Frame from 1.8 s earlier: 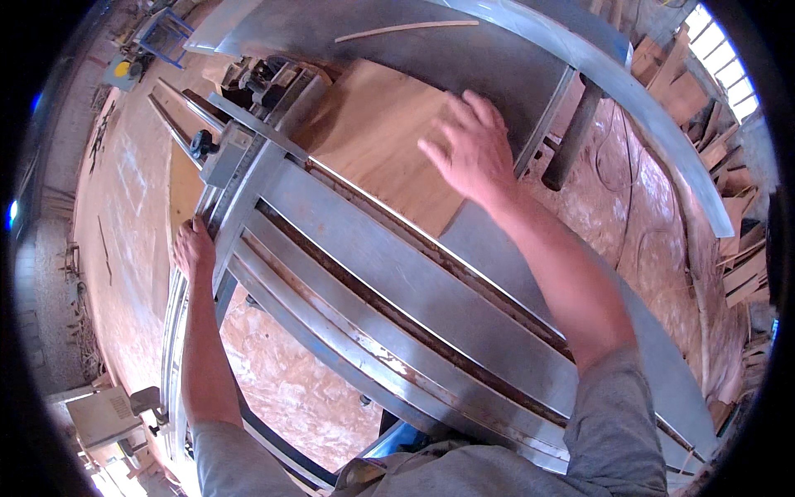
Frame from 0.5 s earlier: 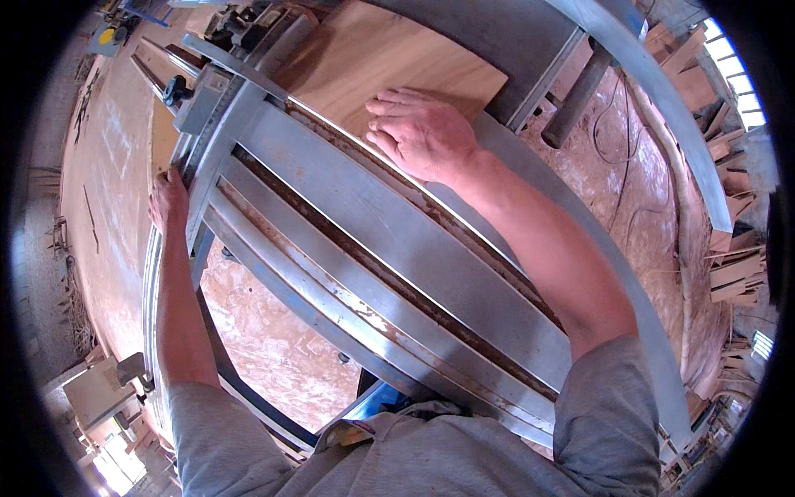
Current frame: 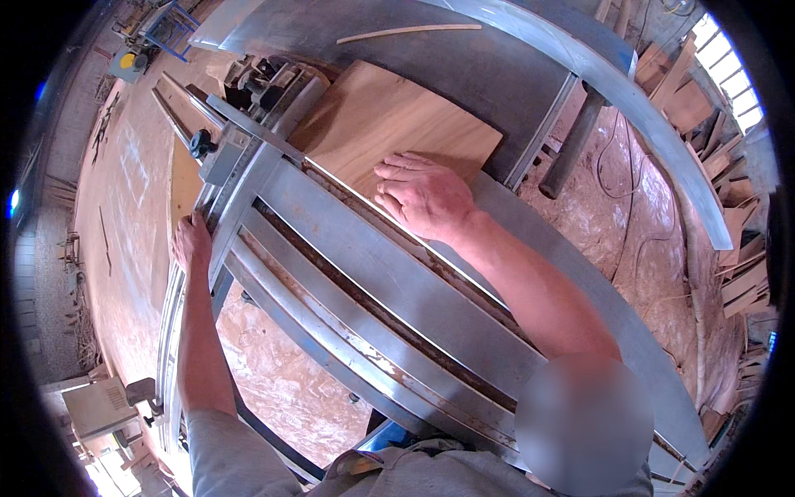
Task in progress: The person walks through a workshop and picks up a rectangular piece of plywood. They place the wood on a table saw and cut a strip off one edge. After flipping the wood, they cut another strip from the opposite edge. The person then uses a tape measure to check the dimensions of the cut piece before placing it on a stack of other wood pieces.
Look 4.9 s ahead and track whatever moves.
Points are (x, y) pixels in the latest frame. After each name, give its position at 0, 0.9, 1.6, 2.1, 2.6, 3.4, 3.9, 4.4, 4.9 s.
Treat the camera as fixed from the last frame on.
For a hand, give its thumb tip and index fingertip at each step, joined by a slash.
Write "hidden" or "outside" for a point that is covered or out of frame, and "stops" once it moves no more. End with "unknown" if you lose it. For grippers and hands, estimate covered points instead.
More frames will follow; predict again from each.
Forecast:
rectangular plywood panel: (397, 132) (397, 142) (394, 132) (395, 131) (394, 129) (396, 131) (389, 127) (404, 158) (516, 373)
metal sliding saw table with crosscut fence: (379, 311) (381, 314) (372, 311) (366, 310) (368, 308) (375, 310) (382, 308) (690, 403) (690, 403)
left hand: (196, 210)/(191, 221) (191, 207)/(185, 218) (192, 214)/(186, 224) (192, 214)/(188, 224) (192, 213)/(187, 223) (193, 212)/(188, 222) (196, 216)/(186, 221) (403, 229)/(383, 209) (447, 419)/(459, 396)
right hand: (380, 196)/(387, 191) (380, 190)/(393, 189) (378, 196)/(390, 192) (379, 195)/(388, 192) (378, 193)/(387, 191) (379, 193)/(386, 187) (383, 196)/(390, 189) (471, 162)/(489, 150) (534, 413)/(532, 409)

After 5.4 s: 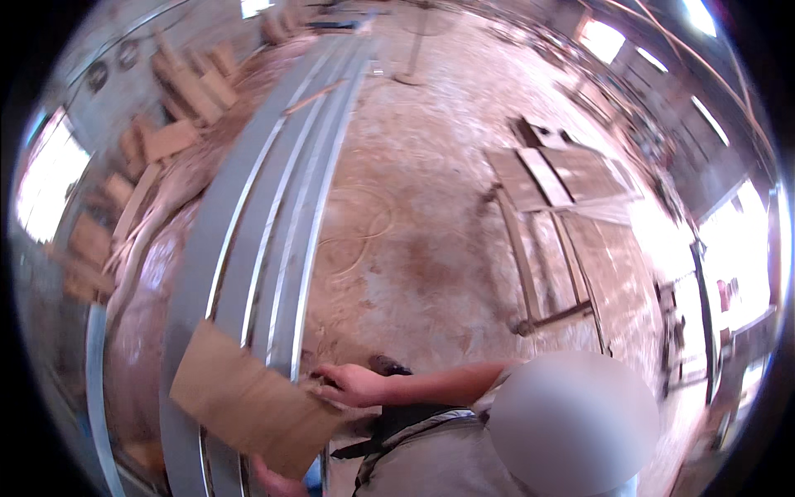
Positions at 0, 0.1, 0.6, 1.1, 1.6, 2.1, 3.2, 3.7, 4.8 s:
rectangular plywood panel: (252, 400) (252, 389) (280, 264) (276, 249) (272, 235) (269, 223) (269, 223) (275, 233) (277, 231)
orange and black tape measure: hidden hidden (546, 133) (546, 133) (541, 142) (521, 122) (338, 202) (303, 141) (266, 145)
left hand: (251, 457)/(260, 442) (248, 437)/(261, 425) (344, 271)/(354, 277) (370, 168)/(370, 180) (311, 201)/(306, 215) (386, 178)/(378, 182) (321, 227)/(320, 230) (224, 244)/(213, 258) (246, 236)/(228, 242)
right hand: (319, 390)/(317, 378) (344, 370)/(341, 356) (460, 213)/(459, 210) (535, 145)/(540, 141) (540, 146)/(546, 141) (525, 120)/(523, 122) (358, 204)/(336, 208) (290, 151)/(297, 152) (257, 154)/(261, 154)

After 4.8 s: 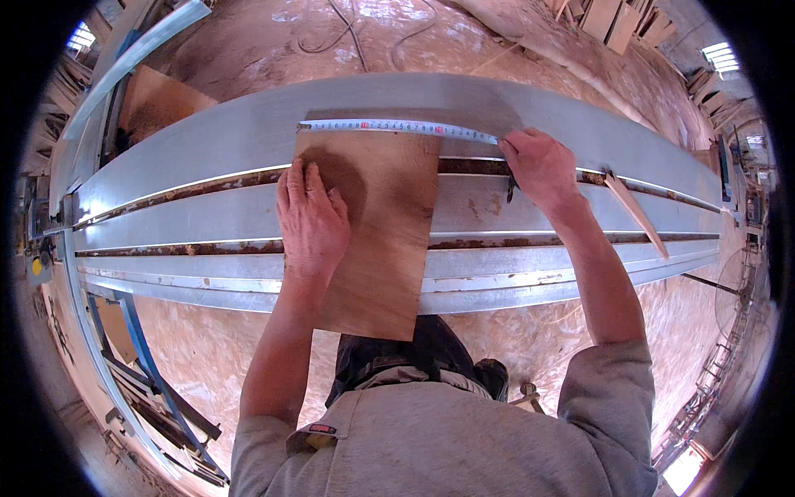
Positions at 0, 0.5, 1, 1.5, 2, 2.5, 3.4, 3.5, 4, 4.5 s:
rectangular plywood panel: (366, 230) (367, 230) (367, 230) (367, 230) (373, 225) (368, 225) (212, 191) (190, 184) (159, 182) (161, 190)
orange and black tape measure: (519, 168) (520, 168) (519, 168) (515, 187) (551, 221) (567, 197) stops
fence stop with black knob: (63, 214) (63, 214) (63, 214) (63, 214) (63, 214) (63, 214) (63, 214) (63, 214) (63, 214) (69, 240)
left hand: (330, 191)/(310, 165) (327, 173)/(311, 146) (329, 171)/(312, 141) (328, 170)/(304, 140) (329, 168)/(304, 138) (325, 327)/(310, 299) (131, 332)/(132, 318) (92, 349)/(92, 339) unknown
right hand: (505, 144)/(512, 149) (507, 146)/(513, 150) (508, 151)/(515, 154) (506, 148)/(508, 152) (549, 175)/(560, 178) (468, 273)/(468, 259) (209, 218)/(229, 207) (183, 203)/(203, 193) (148, 184)/(150, 164) (141, 217)/(137, 198)

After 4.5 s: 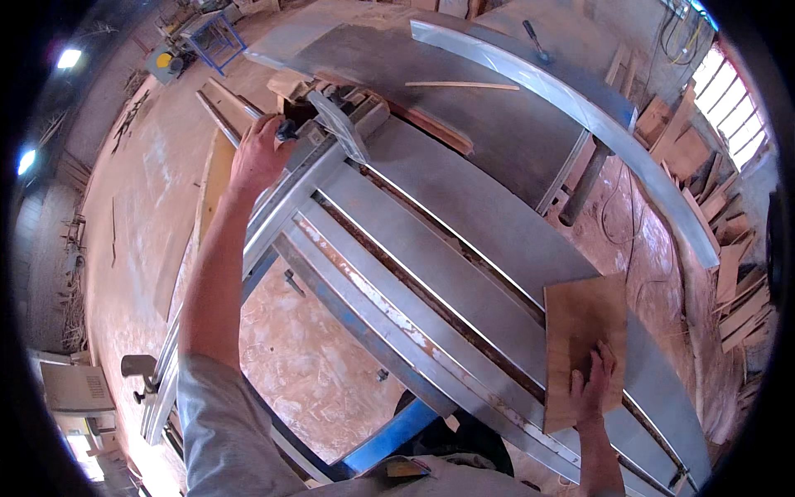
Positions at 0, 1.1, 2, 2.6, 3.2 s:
left hand: (290, 140)/(282, 118) (297, 134)/(301, 119) (282, 123)/(272, 120) (262, 156)/(272, 159) (258, 132)/(253, 136)

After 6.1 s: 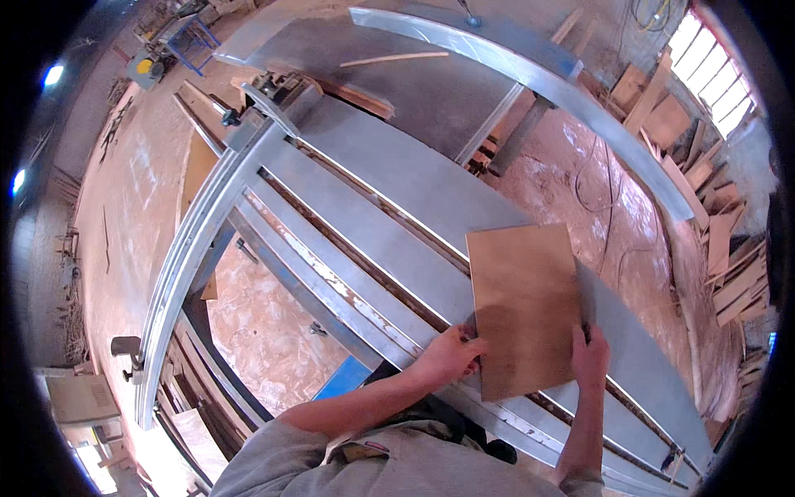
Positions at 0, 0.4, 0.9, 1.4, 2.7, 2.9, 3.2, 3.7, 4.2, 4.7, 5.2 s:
rectangular plywood panel: (527, 308) (450, 191) (373, 139) (367, 132) (362, 132) (363, 132) (360, 132) (361, 131) (367, 124) (370, 126) (353, 129)
metal sliding saw table with crosscut fence: (397, 286) (397, 286) (397, 286) (397, 286) (397, 286) (397, 286) (397, 286) (397, 286) (397, 286) (397, 286) (375, 296)
left hand: (485, 344)/(486, 343) (412, 243)/(418, 235) (354, 185)/(356, 184) (334, 214)/(330, 192) (367, 192)/(355, 162) (369, 192)/(356, 163) (371, 195)/(362, 163) (368, 196)/(360, 165) (361, 194)/(346, 164) (280, 186)/(277, 170) (208, 179)/(205, 187)
right hand: (575, 330)/(582, 329) (555, 240)/(528, 238) (409, 162)/(405, 166) (399, 154)/(396, 161) (412, 139)/(431, 147) (427, 124)/(440, 117) (417, 125)/(433, 128) (410, 124)/(432, 124) (348, 160)/(353, 156) (349, 162)/(356, 159) (348, 152)/(360, 159)

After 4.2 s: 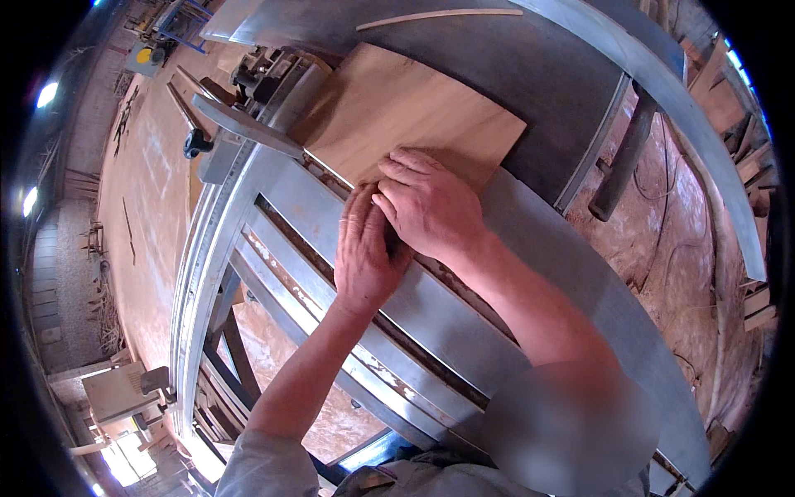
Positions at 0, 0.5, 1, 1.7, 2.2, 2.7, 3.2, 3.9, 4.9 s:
rectangular plywood panel: (410, 127) (415, 130) (388, 137) (381, 132) (394, 119) (393, 119) (393, 123) stops
metal sliding saw table with crosscut fence: (391, 326) (391, 326) (403, 323) (388, 314) (385, 310) (382, 313) stops
left hand: (406, 236)/(382, 193) (287, 221)/(279, 200) (200, 200)/(201, 204) (205, 203)/(203, 210) (201, 205)/(201, 212) (200, 206)/(201, 213) (200, 207)/(201, 214) (196, 209)/(197, 215) (193, 213)/(194, 217)
right hand: (384, 192)/(390, 180) (386, 193)/(395, 184) (383, 179)/(402, 181) (380, 193)/(389, 181) (376, 193)/(388, 182) (376, 193)/(386, 181) (370, 195)/(388, 193) (367, 196)/(386, 194) (361, 198)/(378, 186)

